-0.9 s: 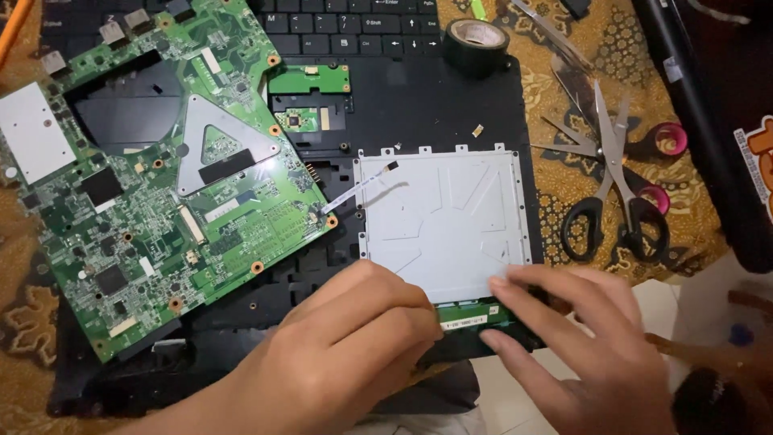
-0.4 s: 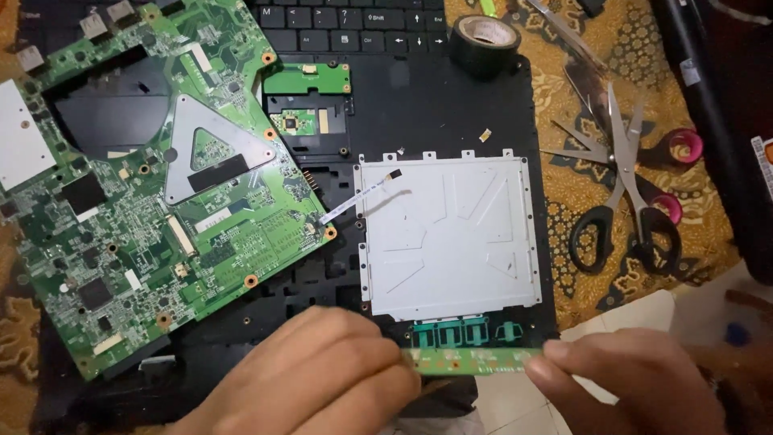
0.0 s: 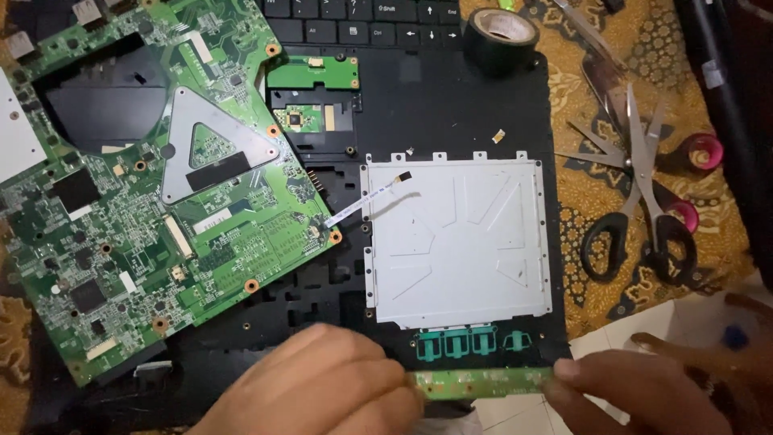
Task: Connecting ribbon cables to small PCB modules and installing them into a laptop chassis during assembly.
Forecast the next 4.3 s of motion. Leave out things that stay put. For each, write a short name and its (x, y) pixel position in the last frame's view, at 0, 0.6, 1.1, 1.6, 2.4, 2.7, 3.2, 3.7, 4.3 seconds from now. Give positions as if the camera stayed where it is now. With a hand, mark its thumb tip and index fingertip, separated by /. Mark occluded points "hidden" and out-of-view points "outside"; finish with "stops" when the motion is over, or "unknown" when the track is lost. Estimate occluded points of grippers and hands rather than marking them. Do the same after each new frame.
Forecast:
narrow green circuit board strip: (482, 383) (474, 369) (476, 374) (470, 352) (474, 355) (478, 365) (475, 378) (475, 351) (473, 353)
left hand: outside/(432, 402) (411, 401)/(434, 388) (419, 386)/(424, 393) (434, 389)/(436, 346) (430, 400)/(428, 350) (422, 394)/(430, 360) (420, 368)/(420, 365) (432, 391)/(435, 355) (435, 401)/(438, 360)
right hand: (556, 420)/(567, 354) (557, 419)/(535, 355) (555, 425)/(548, 350) (559, 387)/(532, 338) (541, 418)/(520, 354) (575, 419)/(554, 346) (576, 425)/(557, 366) (527, 362)/(544, 326) (515, 370)/(517, 341)

